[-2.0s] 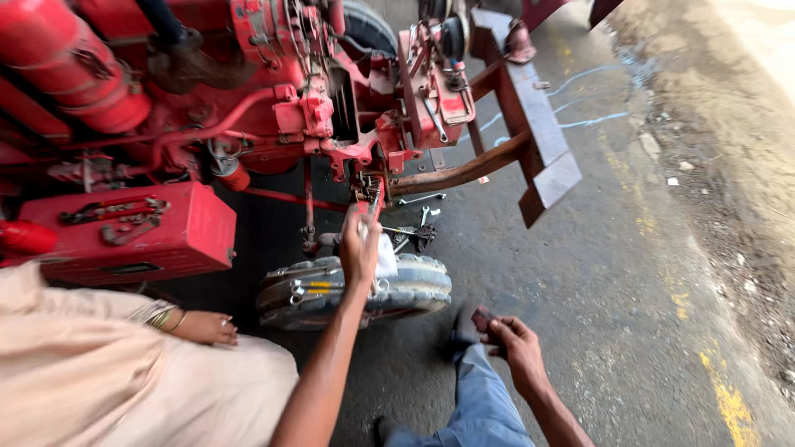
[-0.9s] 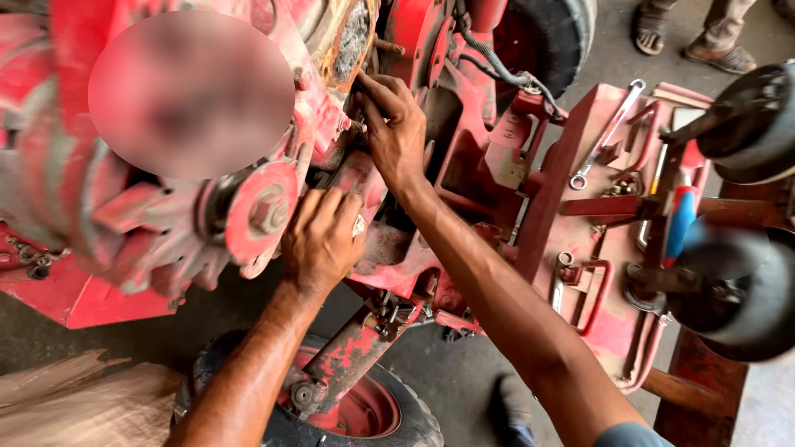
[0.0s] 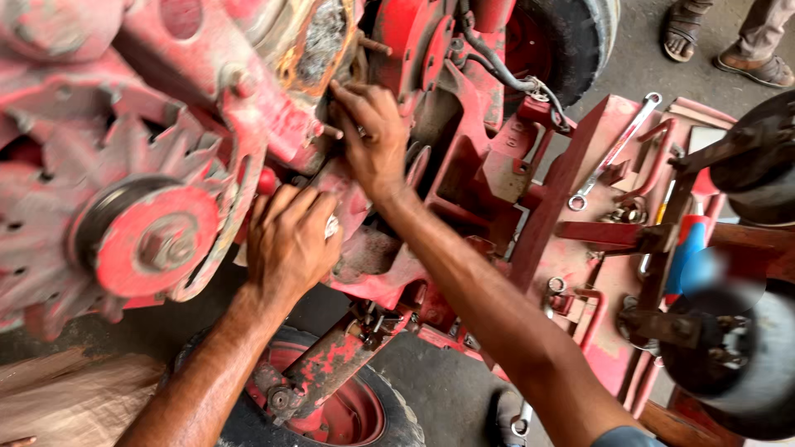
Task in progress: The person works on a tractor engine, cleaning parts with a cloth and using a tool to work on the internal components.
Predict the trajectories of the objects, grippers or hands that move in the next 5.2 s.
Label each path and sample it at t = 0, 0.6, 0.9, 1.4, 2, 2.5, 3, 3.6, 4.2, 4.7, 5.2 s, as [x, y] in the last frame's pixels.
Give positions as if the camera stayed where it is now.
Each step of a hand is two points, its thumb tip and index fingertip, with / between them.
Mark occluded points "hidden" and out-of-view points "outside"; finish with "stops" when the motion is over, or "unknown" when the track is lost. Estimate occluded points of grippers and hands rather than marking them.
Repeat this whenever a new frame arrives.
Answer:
white cloth: [332, 227] [329, 225] [329, 223] [331, 224] hidden hidden [335, 224] [344, 206] stops
dark piece of sandpaper: [335, 97] [336, 88] [340, 81] hidden hidden hidden hidden hidden hidden hidden hidden
left hand: [332, 220]/[327, 209] [333, 217]/[324, 209] [333, 214]/[326, 205] [332, 216]/[325, 202] [330, 227]/[318, 194] [332, 226]/[311, 192] [337, 219]/[327, 191] [342, 210]/[330, 178] [347, 211]/[331, 182] stops
right hand: [349, 99]/[343, 75] [345, 89]/[340, 69] [346, 85]/[343, 61] [365, 43]/[360, 27] [362, 45]/[367, 40] [359, 38]/[367, 33] [379, 44]/[370, 59] [385, 53]/[382, 38] [378, 56]/[381, 50] [365, 41]/[369, 43] [365, 32]/[369, 39]

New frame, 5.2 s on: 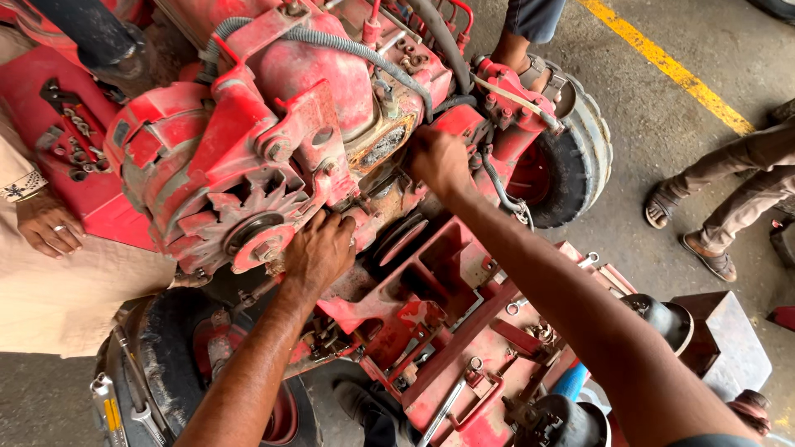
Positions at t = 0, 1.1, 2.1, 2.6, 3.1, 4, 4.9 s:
left hand: [351, 246]/[345, 224] [350, 246]/[346, 221] [350, 244]/[346, 219] [349, 241]/[347, 216] [346, 236]/[341, 219] [342, 232]/[341, 215] [340, 231]/[339, 213]
right hand: [411, 142]/[412, 144] [417, 135]/[413, 139] [420, 132]/[411, 137] [420, 133]/[405, 140] [403, 138]/[404, 136] [397, 165]/[402, 148] [392, 147]/[397, 138]

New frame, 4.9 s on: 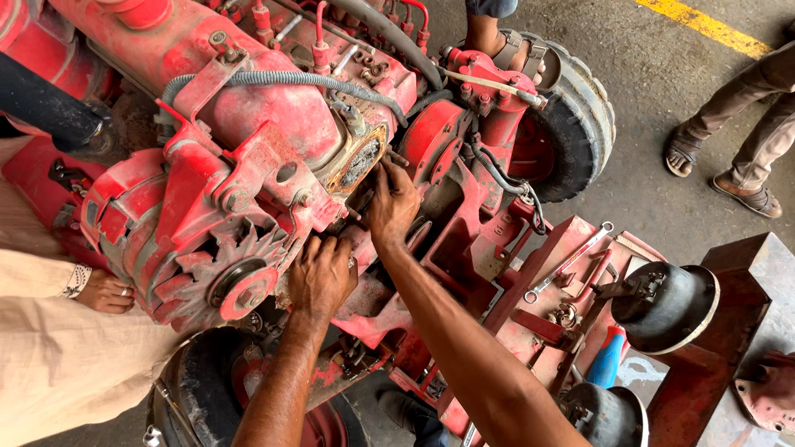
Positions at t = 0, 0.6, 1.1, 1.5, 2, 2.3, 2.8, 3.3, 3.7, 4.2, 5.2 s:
right hand: [379, 167]/[383, 157] [391, 157]/[391, 150] [389, 160]/[392, 151] [386, 161]/[386, 154] [382, 159]/[380, 153] [394, 165]/[389, 162] [396, 160]/[392, 155] [396, 164]/[393, 161] stops

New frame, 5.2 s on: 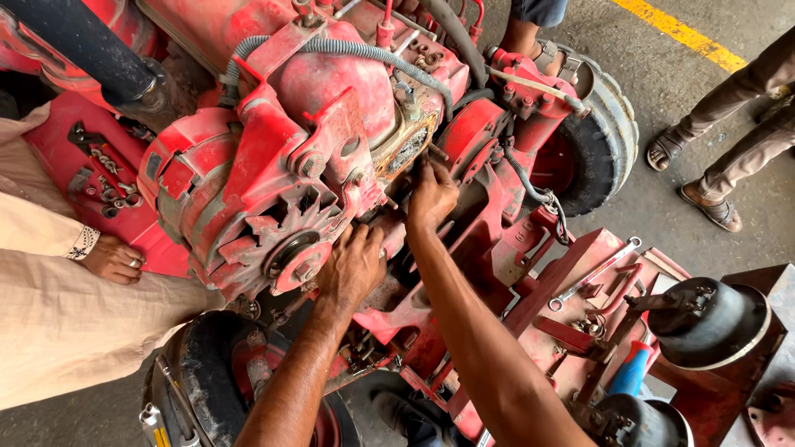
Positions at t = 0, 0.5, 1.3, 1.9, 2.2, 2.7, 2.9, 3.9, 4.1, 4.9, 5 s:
white cloth: [381, 253] [381, 254] [372, 265] [365, 274] [372, 273] stops
dark piece of sandpaper: [419, 165] [416, 163] [395, 247] [425, 195] [408, 166] [412, 168] [405, 170] hidden hidden hidden hidden
left hand: [380, 253]/[375, 231] [379, 252]/[375, 234] [380, 253]/[385, 243] [375, 275]/[376, 264] [378, 275]/[386, 258] [377, 267]/[384, 253] [374, 270]/[379, 257] [375, 274]/[379, 256] [377, 274]/[380, 258] [384, 267]/[384, 246] [382, 271]/[383, 252]
right hand: [428, 158]/[425, 152] [428, 156]/[425, 148] [404, 240]/[400, 236] [429, 197]/[429, 192] [411, 169]/[416, 160] [415, 170]/[417, 162] [409, 170]/[412, 162] [424, 149]/[421, 146] [427, 143]/[414, 150] [426, 140]/[425, 143] [431, 134]/[422, 142]

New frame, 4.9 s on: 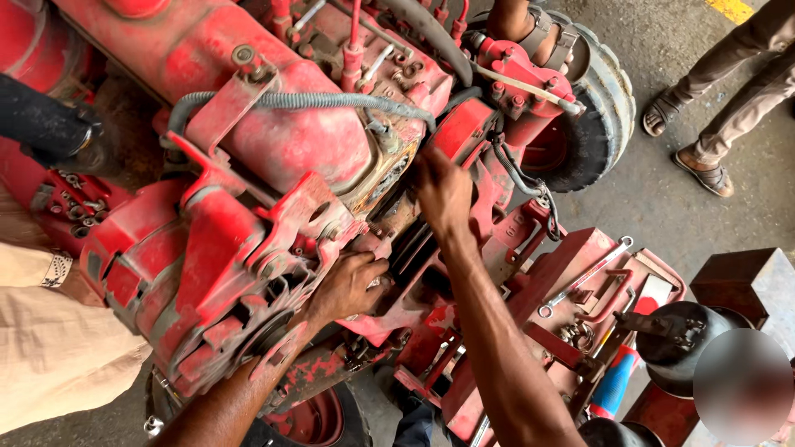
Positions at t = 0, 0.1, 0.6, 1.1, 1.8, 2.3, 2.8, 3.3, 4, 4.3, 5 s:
white cloth: [374, 283] [373, 284] [365, 292] [363, 295] [366, 287] [367, 289] [364, 293] [363, 294] [358, 303] [360, 297] [369, 296]
dark piece of sandpaper: hidden hidden hidden hidden hidden hidden hidden hidden hidden [415, 182] [405, 199]
left hand: [385, 285]/[383, 263] [382, 286]/[382, 267] [376, 287]/[380, 267] [379, 285]/[381, 264] [379, 277]/[374, 273] [385, 268]/[386, 253] [382, 273]/[385, 256] [380, 274]/[382, 257] [382, 280]/[384, 259] [377, 279]/[380, 259] [382, 285]/[384, 266]
right hand: [421, 158]/[420, 158] [425, 149]/[415, 155] [422, 152]/[413, 160] [421, 151]/[411, 159] [409, 179]/[412, 168] [418, 155]/[417, 156] [423, 160]/[425, 161] [423, 164]/[425, 164] [419, 149]/[423, 152] [422, 176]/[419, 172] [410, 194]/[412, 188]

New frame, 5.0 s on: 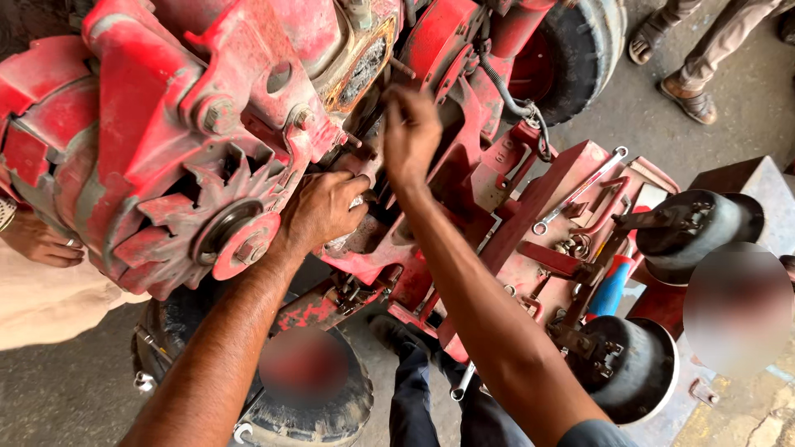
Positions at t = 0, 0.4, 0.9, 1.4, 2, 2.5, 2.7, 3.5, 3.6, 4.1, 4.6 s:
dark piece of sandpaper: [385, 99] [379, 96] [391, 92] [373, 127] [386, 103] [380, 111] [378, 109] [390, 80] [384, 95] [387, 92] [378, 141]
left hand: [364, 204]/[366, 183] [357, 200]/[355, 187] [360, 184]/[347, 184] [347, 193]/[340, 192] [345, 190]/[338, 190] [346, 187]/[338, 186] [345, 185]/[337, 187] [343, 189]/[334, 191] [343, 188]/[334, 190] [342, 190]/[333, 192] [341, 186]/[336, 184]
right hand: [391, 92]/[393, 85] [376, 88]/[376, 83] [403, 88]/[403, 78] [378, 131]/[380, 119] [397, 100]/[402, 88] [389, 106]/[392, 94] [391, 101]/[393, 89] [400, 77]/[403, 66] [389, 93]/[393, 79] [391, 93]/[393, 78] [390, 142]/[390, 132]

